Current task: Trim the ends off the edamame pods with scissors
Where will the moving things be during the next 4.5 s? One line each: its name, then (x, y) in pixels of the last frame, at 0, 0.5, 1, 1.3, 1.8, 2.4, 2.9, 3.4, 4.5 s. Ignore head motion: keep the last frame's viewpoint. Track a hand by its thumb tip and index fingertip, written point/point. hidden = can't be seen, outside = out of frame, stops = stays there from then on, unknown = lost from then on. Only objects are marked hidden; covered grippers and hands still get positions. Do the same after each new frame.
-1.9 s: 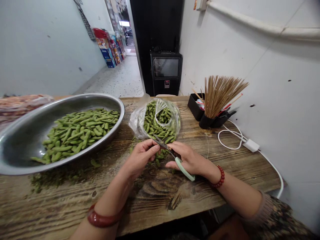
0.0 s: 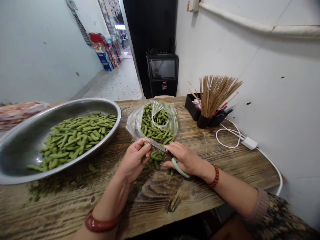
scissors with mint-green handles: (170, 155) (176, 149) (175, 151) (175, 153) (172, 158) (174, 154) (172, 155) (173, 152) (173, 156)
green edamame pod: hidden hidden (154, 152) (151, 146) (149, 150) (151, 147) (147, 143) (149, 142) (151, 143)
left hand: (154, 144)/(152, 145) (153, 145)/(153, 147) (158, 156)/(158, 156) (154, 147)/(152, 148) (159, 153)/(159, 152) (155, 149)/(153, 148) (148, 143)/(151, 140) (151, 142)/(151, 142) (157, 144)/(158, 145)
right hand: (164, 165)/(162, 152) (168, 160)/(165, 145) (167, 161)/(165, 148) (166, 167)/(163, 147) (165, 176)/(162, 154) (166, 166)/(164, 152) (165, 167)/(163, 152) (165, 164)/(163, 149) (165, 167)/(163, 155)

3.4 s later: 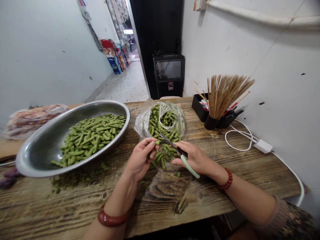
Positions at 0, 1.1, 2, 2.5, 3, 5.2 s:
left hand: (158, 143)/(158, 142) (164, 145)/(165, 146) (168, 147)/(167, 151) stops
right hand: (172, 164)/(170, 150) (172, 168)/(169, 156) (171, 172)/(169, 151) (171, 172)/(169, 151) (171, 171)/(169, 151) (176, 158)/(175, 143)

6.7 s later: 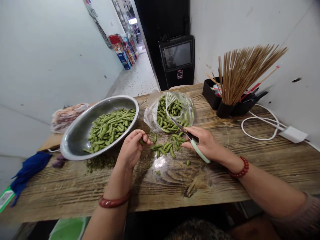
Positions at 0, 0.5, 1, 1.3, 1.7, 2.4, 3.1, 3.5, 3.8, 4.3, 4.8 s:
scissors with mint-green handles: (190, 138) (189, 138) (189, 138) (189, 139) (190, 139) (186, 144) (183, 149) (183, 150) (183, 150) (183, 148) (183, 145)
green edamame pod: hidden hidden (151, 137) (156, 135) (154, 135) (159, 141) (163, 142) (163, 142) (163, 143) (164, 142) (160, 139)
left hand: (146, 134)/(146, 135) (156, 139)/(154, 141) (154, 139)/(152, 139) (159, 139)/(159, 137) (159, 138)/(157, 136) (166, 143)/(164, 141) (171, 145)/(172, 145) (171, 146)/(172, 146) (171, 147)/(173, 148) (170, 147)/(171, 144) (164, 140)/(161, 139)
right hand: (182, 145)/(181, 132) (183, 145)/(181, 132) (182, 145)/(181, 133) (182, 146)/(180, 133) (181, 146)/(180, 133) (179, 154)/(176, 138) (177, 160)/(173, 142) (176, 164)/(173, 142) (176, 165)/(173, 143) (178, 156)/(175, 142) (177, 161)/(175, 139)

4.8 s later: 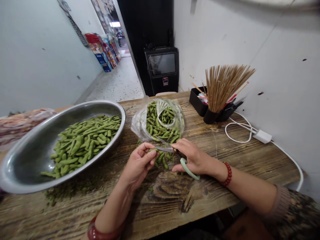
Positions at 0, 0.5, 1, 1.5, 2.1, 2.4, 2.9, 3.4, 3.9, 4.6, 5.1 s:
green edamame pod: hidden hidden hidden hidden hidden hidden (160, 154) (155, 152) (156, 155) (157, 155) (153, 149)
left hand: (159, 152)/(154, 150) (163, 156)/(159, 155) (158, 152)/(157, 151) (146, 151)/(147, 151) (149, 157)/(150, 158) (150, 150)/(150, 152) (161, 156)/(162, 156) (161, 153)/(164, 150) (166, 157)/(169, 159) (166, 159)/(169, 158) (155, 150)/(154, 149)
right hand: (173, 174)/(169, 149) (171, 176)/(168, 153) (172, 171)/(168, 154) (174, 166)/(171, 149) (174, 165)/(170, 148) (174, 164)/(170, 146) (174, 162)/(171, 145) (173, 174)/(168, 151) (172, 177)/(167, 152) (172, 171)/(167, 154) (173, 169)/(170, 146)

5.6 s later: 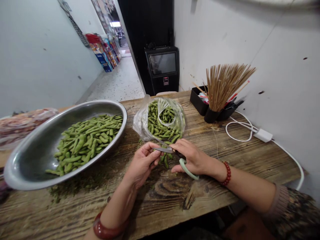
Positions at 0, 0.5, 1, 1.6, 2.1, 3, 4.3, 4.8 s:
green edamame pod: (155, 149) (155, 149) (143, 152) hidden hidden hidden hidden hidden
green edamame pod: hidden hidden hidden (159, 154) (152, 146) (154, 151) (156, 154) (152, 148)
left hand: (162, 151)/(160, 150) (160, 151)/(158, 150) (146, 142)/(146, 148) (159, 155)/(162, 153) (155, 149)/(156, 144) (164, 153)/(164, 151) (162, 155)/(162, 154) (158, 150)/(153, 148)
right hand: (172, 174)/(168, 150) (172, 171)/(168, 153) (174, 165)/(171, 147) (175, 164)/(170, 147) (175, 164)/(171, 145) (174, 174)/(168, 150) (174, 165)/(170, 149) (175, 172)/(170, 148)

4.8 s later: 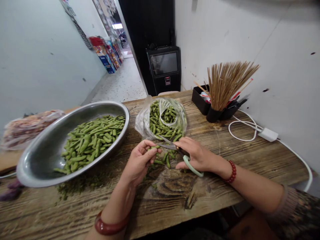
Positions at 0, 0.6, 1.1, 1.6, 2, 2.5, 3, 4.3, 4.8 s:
green edamame pod: hidden hidden hidden (159, 163) (159, 160) (155, 149) (154, 148) (156, 153) (157, 149)
left hand: (159, 149)/(155, 148) (165, 151)/(161, 150) (158, 147)/(155, 148) (154, 150)/(153, 150) (159, 164)/(162, 162) (159, 151)/(159, 148) (159, 149)/(156, 148) (162, 156)/(159, 153) (159, 150)/(160, 146)
right hand: (177, 171)/(172, 147) (175, 174)/(171, 150) (175, 168)/(171, 151) (177, 165)/(173, 148) (177, 164)/(173, 147) (177, 167)/(172, 148) (177, 170)/(171, 150) (177, 167)/(172, 153) (176, 170)/(171, 149)

